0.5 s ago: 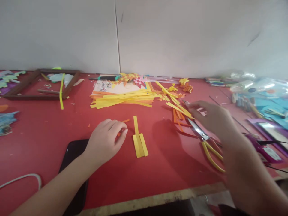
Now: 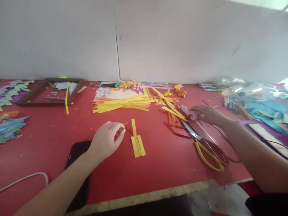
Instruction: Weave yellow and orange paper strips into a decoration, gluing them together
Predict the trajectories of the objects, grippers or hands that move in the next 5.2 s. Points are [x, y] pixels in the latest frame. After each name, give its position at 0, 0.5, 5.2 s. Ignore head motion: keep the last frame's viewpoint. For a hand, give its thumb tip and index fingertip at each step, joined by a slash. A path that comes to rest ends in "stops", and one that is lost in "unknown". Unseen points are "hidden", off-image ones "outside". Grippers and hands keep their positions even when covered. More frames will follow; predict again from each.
pink hot glue gun: [191, 113] [211, 100] hidden
left hand: [123, 130]/[122, 132] [124, 130]/[123, 131] [133, 132]/[133, 136]
right hand: [200, 113]/[192, 111] [204, 113]/[204, 112] unknown

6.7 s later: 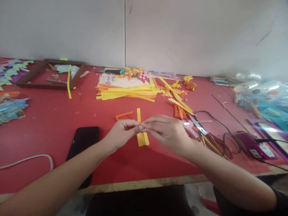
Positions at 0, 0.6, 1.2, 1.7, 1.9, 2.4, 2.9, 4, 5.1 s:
folded orange paper strip: [124, 115] [124, 115] [128, 115] [127, 114] [126, 111] [127, 106] [143, 123] [144, 119] [141, 112]
small bunch of orange paper strips: [178, 112] [178, 112] [178, 112] [180, 109] [178, 103] [153, 107] [156, 110] stops
left hand: [147, 128]/[145, 133] [121, 113]/[120, 110] [118, 121]/[122, 120] [119, 119]/[122, 119] [119, 116]/[121, 116] [122, 106]/[117, 105] [140, 122]/[137, 122] [135, 120]/[133, 120] [133, 116]/[131, 116]
right hand: [147, 127]/[142, 131] [190, 88]/[194, 90] [188, 113]/[186, 112] [180, 110]/[180, 111] [177, 103]/[175, 104] [151, 112]/[151, 103] [149, 123]/[148, 121] [147, 125]/[147, 119] [144, 133]/[138, 133]

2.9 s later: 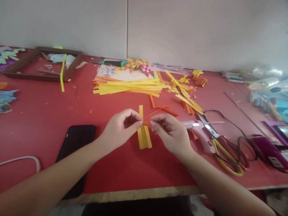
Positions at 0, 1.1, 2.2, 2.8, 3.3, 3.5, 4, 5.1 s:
folded orange paper strip: [146, 124] [148, 119] [144, 111] [142, 127] [141, 128] [148, 126] [144, 127] [142, 126]
short folded yellow paper strip: [148, 138] [148, 138] [146, 145] [146, 138] stops
left hand: [142, 122]/[139, 122] [136, 119]/[133, 119] [133, 114]/[131, 115] [135, 126]/[134, 126] [132, 130]/[134, 126] [136, 135]/[132, 129] [135, 131]/[132, 128] [136, 125]/[136, 126]
right hand: [152, 123]/[152, 121] [150, 125]/[151, 118] [146, 136]/[139, 135] [150, 127]/[148, 126] [150, 127]/[148, 128] [156, 126]/[154, 125] [154, 125]/[147, 124] [149, 125]/[146, 123]

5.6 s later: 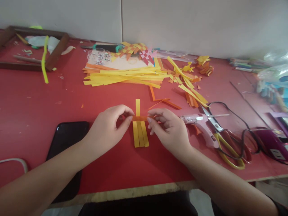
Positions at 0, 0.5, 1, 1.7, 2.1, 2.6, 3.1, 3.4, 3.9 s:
folded orange paper strip: [140, 118] [128, 111] [129, 111] [117, 103] [113, 105] [113, 105] [115, 104] [117, 105] [138, 125]
left hand: [129, 116]/[130, 117] [120, 113]/[120, 108] [118, 114]/[119, 114] [123, 117]/[120, 121] [129, 131]/[125, 130] [128, 130]/[126, 129] [115, 111]/[111, 104] [114, 106]/[112, 107] [140, 133]/[133, 131]
right hand: [150, 119]/[149, 116] [150, 128]/[141, 126] [150, 132]/[136, 133] [147, 130]/[140, 131] [147, 129]/[145, 133] [145, 128]/[142, 130] [151, 126]/[144, 128] [153, 124]/[145, 126] [145, 150]/[154, 104]

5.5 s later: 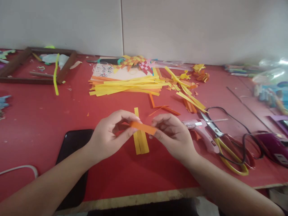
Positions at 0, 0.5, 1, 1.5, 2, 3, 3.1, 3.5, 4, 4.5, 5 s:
folded orange paper strip: [144, 127] [141, 122] [140, 130] [149, 129] [148, 126] [133, 107] [133, 106] [135, 112] [139, 126] [139, 128] [137, 130]
left hand: [135, 127]/[136, 122] [130, 113]/[125, 107] [136, 126]/[138, 117] [138, 126]/[137, 122] [138, 128]/[135, 125] [120, 109]/[120, 107] [120, 108]/[120, 106] [122, 112]/[122, 110] [136, 125]/[134, 124] [130, 126]/[128, 128] [134, 135]/[127, 135]
right hand: [150, 130]/[155, 123] [156, 126]/[160, 123] [156, 127]/[161, 124] [156, 129]/[157, 125] [153, 129]/[157, 124] [180, 125]/[180, 124] unknown

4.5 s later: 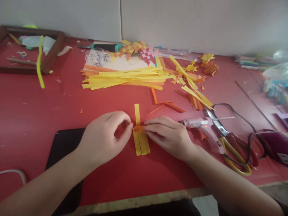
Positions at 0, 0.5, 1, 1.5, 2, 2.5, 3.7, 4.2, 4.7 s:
left hand: [130, 126]/[127, 127] [133, 135]/[126, 135] [139, 146]/[137, 142] [133, 148]/[139, 144] [133, 146]/[141, 141] [132, 148]/[140, 143] [133, 149]/[139, 143] [135, 148]/[141, 143] [134, 149]/[142, 144]
right hand: [149, 131]/[143, 132] [147, 132]/[140, 133] [145, 133]/[141, 134] [145, 132]/[141, 133] [145, 132]/[139, 132] stops

